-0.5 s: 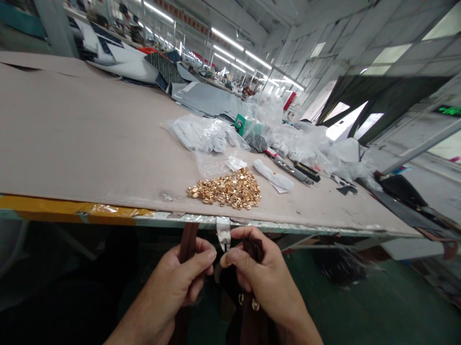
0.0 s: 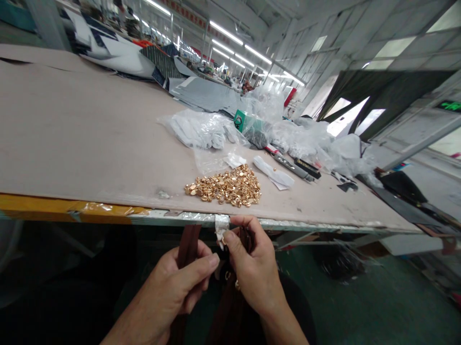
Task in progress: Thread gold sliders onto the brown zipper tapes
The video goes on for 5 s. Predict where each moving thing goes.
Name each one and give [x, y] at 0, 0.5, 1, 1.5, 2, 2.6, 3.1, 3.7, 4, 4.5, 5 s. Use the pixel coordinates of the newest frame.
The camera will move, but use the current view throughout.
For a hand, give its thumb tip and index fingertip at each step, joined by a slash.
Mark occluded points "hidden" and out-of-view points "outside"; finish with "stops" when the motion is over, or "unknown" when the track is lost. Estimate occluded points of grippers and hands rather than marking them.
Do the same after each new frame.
brown zipper tape: [188, 249] [217, 278] [213, 291] [224, 287] [223, 279] [223, 273] [222, 279] [222, 281] [222, 281] [225, 275] [223, 274]
bundle of brown zippers with gold sliders: [234, 292] [254, 309] [256, 292] [251, 310] [247, 303] [244, 299] [248, 288] [247, 298] [248, 299] [248, 291] [250, 294]
left hand: [221, 253]/[211, 270] [245, 289]/[238, 293] [222, 255]/[216, 275] [226, 252]/[220, 267] [229, 250]/[215, 269] [232, 245]/[219, 264] [229, 242]/[219, 268] [224, 245]/[206, 269] [226, 244]/[206, 270] [227, 239]/[213, 263] [228, 241]/[213, 266]
right hand: [225, 231]/[229, 224] [230, 261]/[231, 268] [229, 280]/[225, 286] [238, 251]/[241, 264] [233, 250]/[242, 257] [228, 246]/[235, 253] [230, 234]/[236, 248] [229, 249]/[238, 260] [228, 249]/[238, 260] [226, 246]/[238, 251] [228, 245]/[237, 256]

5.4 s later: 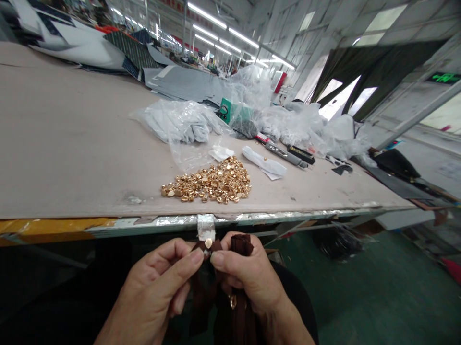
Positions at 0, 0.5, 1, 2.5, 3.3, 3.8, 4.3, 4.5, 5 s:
brown zipper tape: [204, 289] [206, 284] [203, 288] [212, 285] [207, 277] [203, 276] [205, 281] [206, 285] [207, 287]
bundle of brown zippers with gold sliders: [238, 306] [233, 301] [234, 305] [229, 224] [236, 292] [233, 308] stops
left hand: [205, 248]/[189, 277] [208, 247]/[196, 273] [206, 249]/[192, 273] [204, 236]/[200, 267] [217, 246]/[214, 263] [217, 245]/[216, 258] [208, 247]/[198, 270] [205, 250]/[193, 274] [205, 251]/[193, 275]
right hand: [210, 256]/[225, 261] [209, 248]/[222, 257] [207, 254]/[222, 260] [212, 217]/[215, 228] [201, 319]/[212, 323] [206, 273]/[224, 280] [209, 251]/[219, 265] [207, 254]/[220, 267] [210, 255]/[220, 265]

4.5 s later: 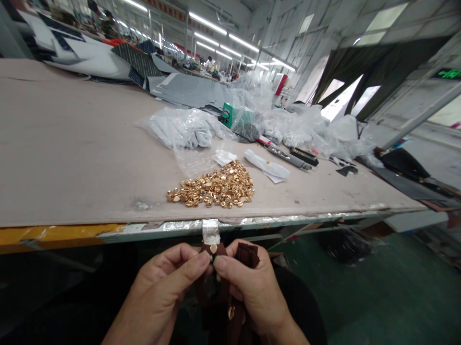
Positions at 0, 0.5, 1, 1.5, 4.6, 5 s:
brown zipper tape: [212, 289] [213, 291] [211, 280] [210, 281] hidden hidden
bundle of brown zippers with gold sliders: [236, 314] [237, 314] [240, 306] [235, 300] hidden hidden
left hand: [210, 254]/[199, 278] [210, 255]/[199, 279] [214, 248]/[204, 275] [203, 242]/[217, 247] unknown
right hand: [213, 258]/[225, 271] [215, 260]/[225, 269] [216, 248]/[223, 260] [218, 215]/[222, 227] unknown

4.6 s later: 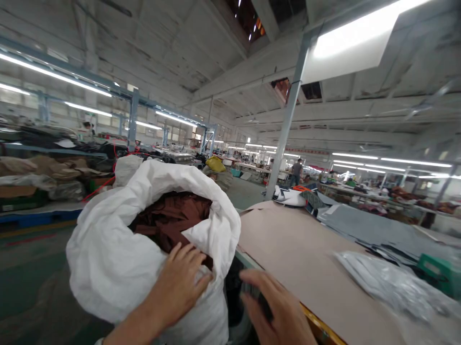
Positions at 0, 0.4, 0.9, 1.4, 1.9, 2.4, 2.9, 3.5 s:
bundle of plain brown zipper tapes: hidden hidden hidden hidden [178, 250] [167, 229] [152, 234] [159, 235]
left hand: [208, 274]/[208, 260] [199, 305]/[208, 298] [170, 298]/[179, 302] [149, 306]/[152, 312] [144, 253]/[147, 251] [147, 219]/[166, 220] [151, 213]/[154, 209] [167, 219]/[170, 217]

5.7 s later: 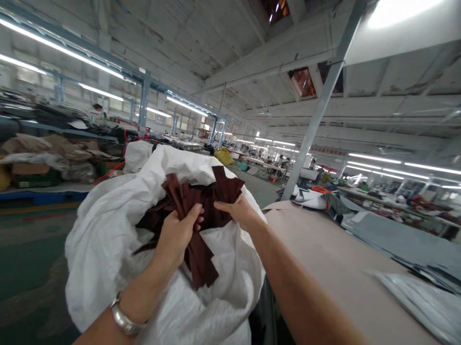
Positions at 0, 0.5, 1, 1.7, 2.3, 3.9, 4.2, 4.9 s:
bundle of plain brown zipper tapes: [192, 235] [193, 234] [197, 232] [197, 226] [161, 204] [113, 217] [156, 228] [172, 258]
left hand: [199, 206]/[199, 208] [198, 207]/[197, 204] [207, 209]/[205, 203] [217, 215]/[206, 200] [179, 192]/[176, 184] [98, 169]/[107, 169] [160, 190]/[161, 191] [168, 213]/[176, 210]
right hand: [213, 205]/[214, 196] [204, 222]/[204, 215] [199, 237]/[190, 212] [205, 186]/[200, 182] [225, 200]/[224, 199] [223, 208]/[222, 218] [211, 191]/[211, 191] [200, 245]/[196, 232]

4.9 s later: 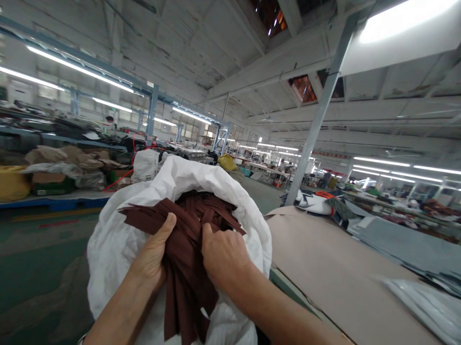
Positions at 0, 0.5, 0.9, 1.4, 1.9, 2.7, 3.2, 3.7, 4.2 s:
bundle of plain brown zipper tapes: [184, 257] [157, 262] [172, 260] [207, 276] [270, 292] hidden hidden hidden hidden
left hand: [180, 217]/[186, 214] [162, 234]/[163, 223] [180, 235]/[179, 225] [208, 240]/[209, 235] [295, 254]/[278, 242] unknown
right hand: [208, 246]/[204, 234] [224, 225]/[220, 221] [220, 218]/[222, 212] [225, 245]/[224, 240] [285, 292]/[270, 257] unknown

